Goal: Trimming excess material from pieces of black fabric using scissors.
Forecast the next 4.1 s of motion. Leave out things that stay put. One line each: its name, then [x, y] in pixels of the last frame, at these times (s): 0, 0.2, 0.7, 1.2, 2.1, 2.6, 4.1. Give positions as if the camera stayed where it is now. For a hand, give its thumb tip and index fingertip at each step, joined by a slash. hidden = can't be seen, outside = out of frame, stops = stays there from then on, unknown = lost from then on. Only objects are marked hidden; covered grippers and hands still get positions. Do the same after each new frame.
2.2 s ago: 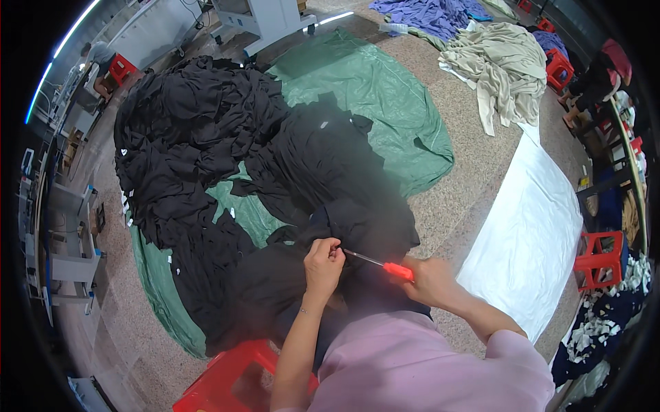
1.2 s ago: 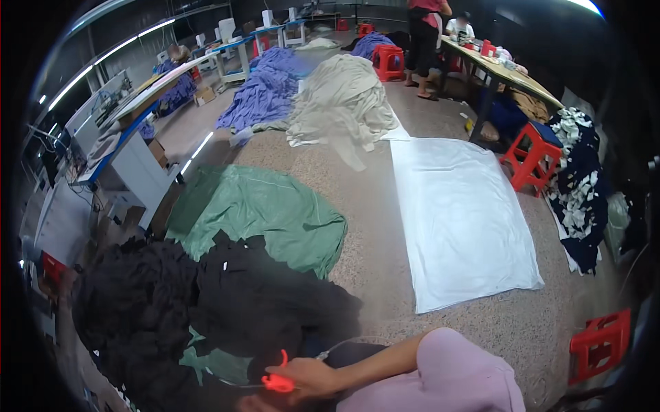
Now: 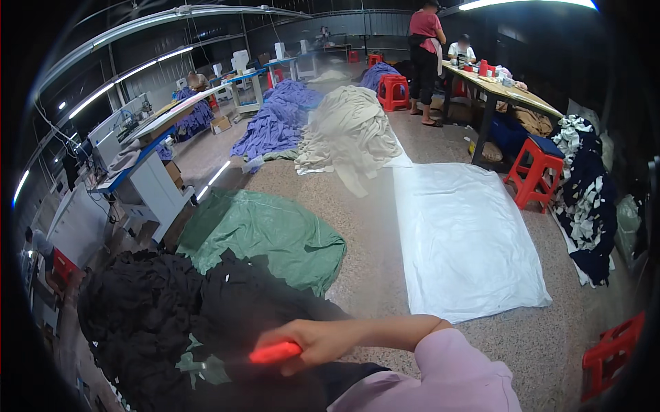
red-handled scissors: [268, 354] [252, 332] [308, 335] [301, 353] [300, 370] [295, 375] [311, 313]
black fabric garment: [267, 398] [271, 399] outside outside [296, 409] [289, 409] outside
right hand: [288, 374]/[257, 357] [274, 345]/[261, 328] [321, 344]/[308, 327] [311, 359]/[314, 343] [311, 376]/[309, 361] [305, 380]/[307, 365] [310, 324]/[311, 317]

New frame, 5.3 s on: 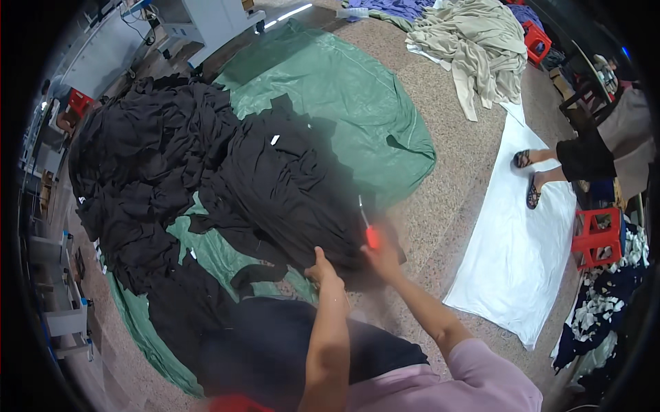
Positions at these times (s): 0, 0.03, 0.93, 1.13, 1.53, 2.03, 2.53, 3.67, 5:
red-handled scissors: [370, 233] [368, 236] [363, 230] [218, 186] hidden [377, 233] [355, 281] [369, 254] [383, 360]
black fabric garment: [304, 211] [307, 211] [310, 209] [256, 202] [103, 214] [290, 187] stops
black fabric garment: hidden hidden hidden hidden hidden hidden hidden [252, 360] outside
left hand: [327, 239]/[317, 257] [321, 243]/[312, 264] [306, 219]/[320, 212] [179, 197]/[202, 175] unknown
right hand: [372, 246]/[385, 223] [362, 255]/[379, 227] [335, 268]/[357, 212] [227, 246]/[240, 166] unknown

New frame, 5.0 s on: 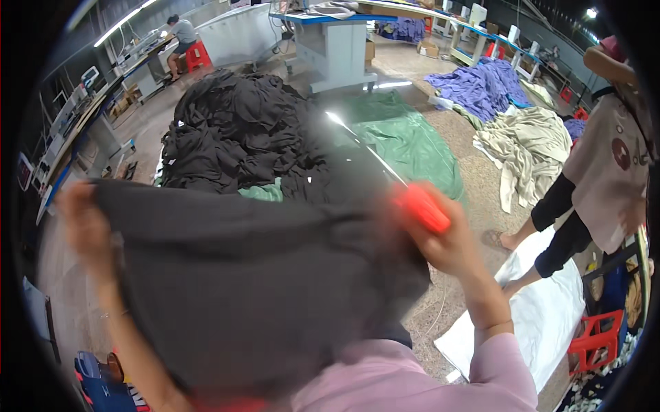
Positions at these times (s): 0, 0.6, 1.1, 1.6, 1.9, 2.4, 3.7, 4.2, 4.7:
red-handled scissors: [412, 201] [384, 304] [365, 321] [363, 316] [389, 296] [378, 303] [357, 297] [387, 306] [377, 312]
black fabric garment: [258, 278] [316, 279] [316, 282] [315, 281] [318, 280] [319, 280] [323, 258] [322, 279] [316, 279]
left hand: [71, 220]/[63, 209] [307, 294]/[306, 280] [309, 294]/[306, 287] [308, 295]/[306, 288] [316, 271]/[318, 263] [321, 272]/[322, 265] [309, 269]/[309, 267] [319, 267]/[318, 262] [317, 271]/[320, 268]
right hand: [397, 222]/[397, 193] [387, 319]/[388, 291] [375, 332]/[383, 319] [369, 329]/[381, 315] [386, 310]/[394, 297] [381, 317]/[393, 305] [356, 310]/[366, 299] [384, 320]/[395, 309] [377, 324]/[391, 317]

